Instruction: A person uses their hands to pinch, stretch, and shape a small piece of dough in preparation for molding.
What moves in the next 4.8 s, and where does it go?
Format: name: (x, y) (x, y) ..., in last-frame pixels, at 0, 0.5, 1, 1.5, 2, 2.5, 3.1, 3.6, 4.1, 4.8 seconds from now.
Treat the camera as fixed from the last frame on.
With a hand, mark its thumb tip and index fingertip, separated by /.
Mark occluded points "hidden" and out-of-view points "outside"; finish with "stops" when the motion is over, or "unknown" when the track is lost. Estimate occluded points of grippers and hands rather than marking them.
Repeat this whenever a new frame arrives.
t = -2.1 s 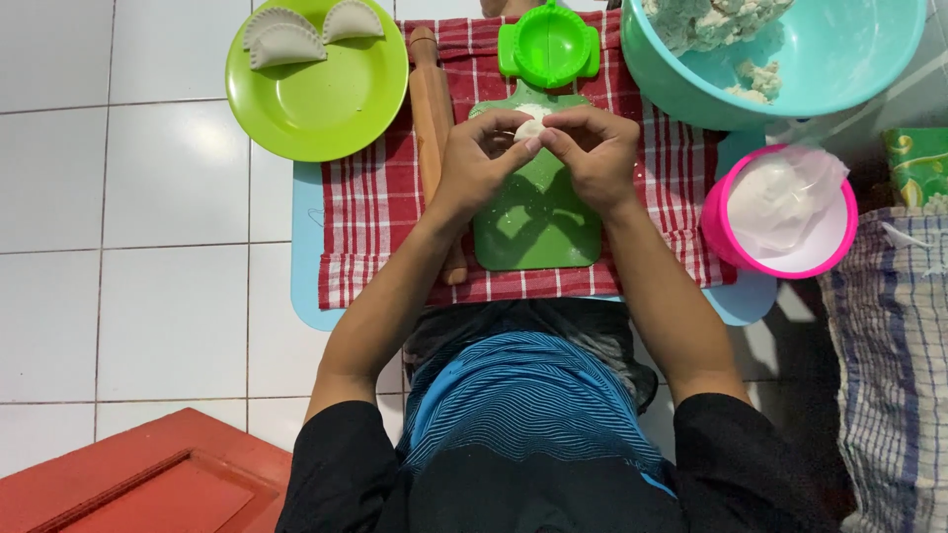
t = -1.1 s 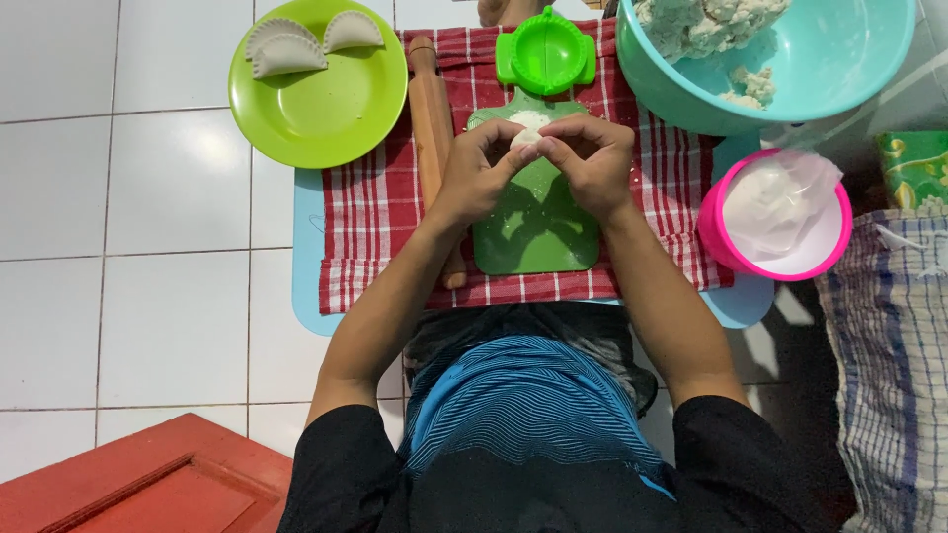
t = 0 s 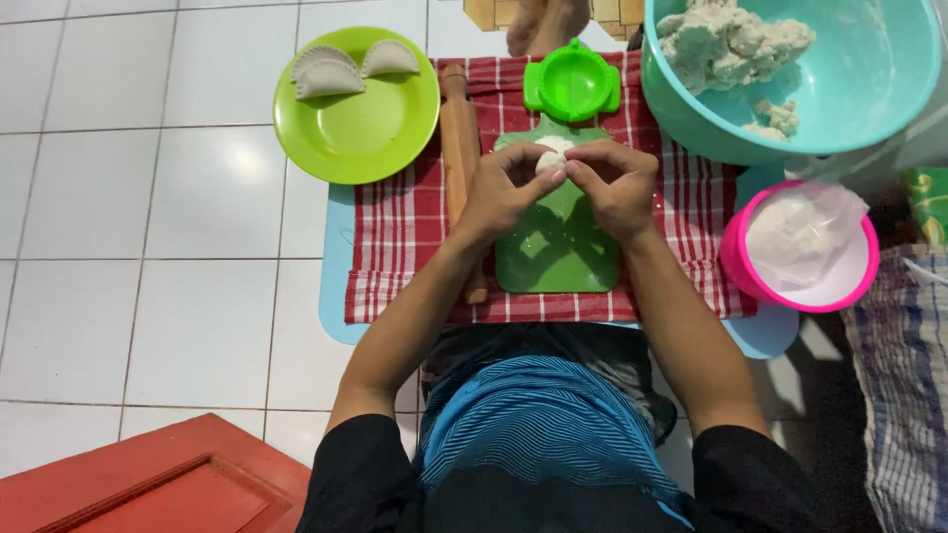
left hand: (567, 173)/(559, 151) (557, 165)/(557, 150) (557, 166)/(555, 153) (559, 169)/(556, 153) (555, 166)/(556, 155) stops

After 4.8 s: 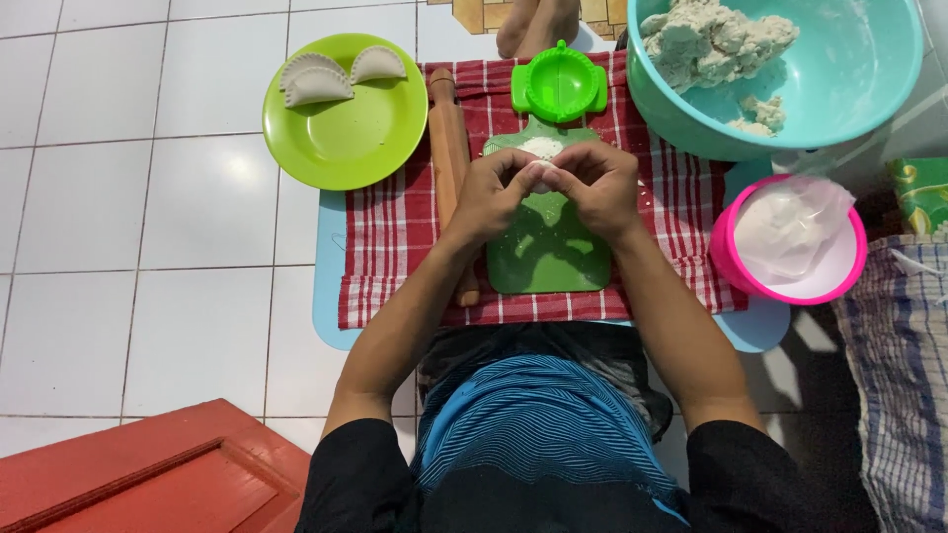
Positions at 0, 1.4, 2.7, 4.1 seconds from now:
left hand: (544, 164)/(545, 166) (549, 167)/(552, 170) (549, 169)/(545, 173) (552, 181)/(562, 152)
right hand: (543, 168)/(552, 156) (546, 165)/(552, 196) (552, 167)/(556, 192) (558, 187)/(561, 191)

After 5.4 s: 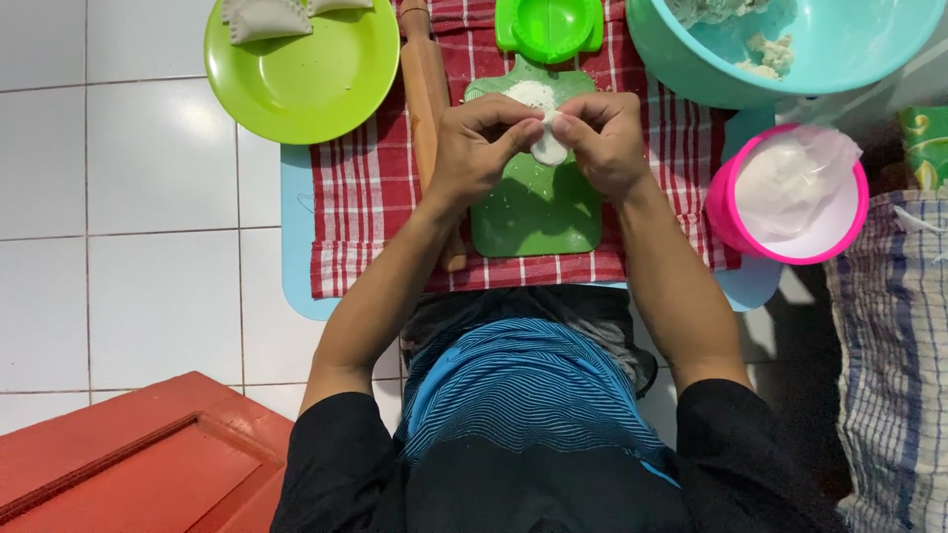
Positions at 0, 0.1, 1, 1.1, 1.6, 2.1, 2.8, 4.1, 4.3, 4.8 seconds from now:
small piece of white dough: (550, 139) (548, 138) (540, 128) (540, 127) (537, 128) (539, 125) (537, 125) (537, 122) (539, 130) (544, 143)
left hand: (543, 129)/(544, 118) (540, 124)/(540, 118) (531, 105)/(532, 127) (545, 127)/(535, 150) (535, 120)/(515, 140) (537, 114)/(528, 129) (534, 103)/(525, 94) (536, 115)/(538, 107) (540, 121)/(537, 116) (546, 131)/(548, 116)
right hand: (550, 123)/(546, 136) (547, 118)/(545, 130) (552, 108)/(547, 120) (551, 111)/(552, 122) (551, 115)/(548, 129) (555, 107)/(550, 122) (556, 110)/(550, 116) (549, 110)/(553, 95) (548, 113)/(547, 105) (544, 123)/(561, 107)

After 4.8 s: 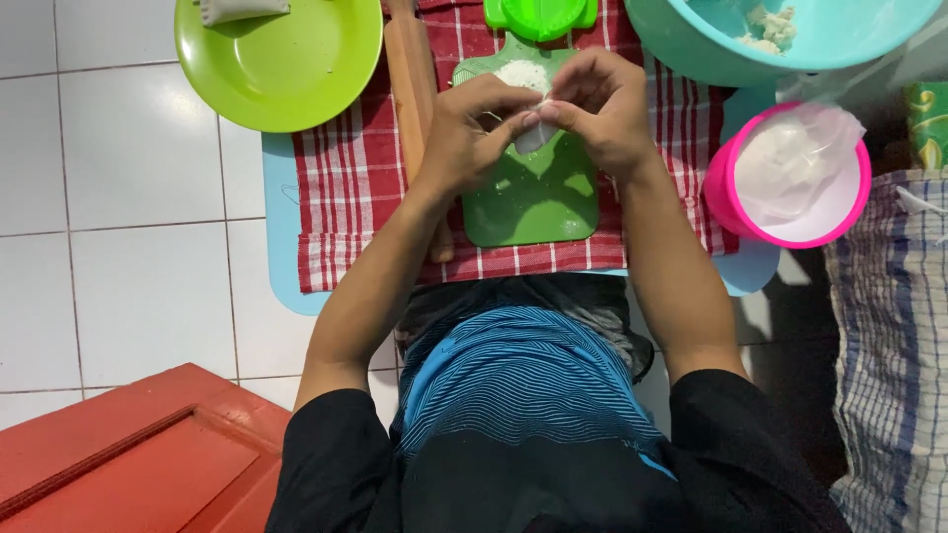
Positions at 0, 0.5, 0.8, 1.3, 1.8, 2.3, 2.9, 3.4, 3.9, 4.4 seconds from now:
small piece of white dough: (536, 127) (530, 110) (528, 102) (525, 120) (530, 126) (530, 137) (530, 114) (534, 110) (529, 116) (535, 126)
left hand: (538, 115)/(540, 98) (522, 88)/(527, 82) (516, 83)/(521, 97) (523, 100)/(522, 111) (530, 114)/(520, 126) (529, 108)/(527, 121) (526, 106)/(511, 127) (534, 109)/(525, 126) (533, 111)/(527, 122) (532, 104)/(527, 115)
right hand: (536, 107)/(554, 89) (538, 105)/(534, 83) (534, 101)/(546, 79) (530, 108)/(534, 88) (534, 115)/(539, 123) (533, 117)/(533, 129) (527, 123)/(533, 137) (521, 132)/(534, 144) (541, 109)/(547, 128) (539, 108)/(542, 122)

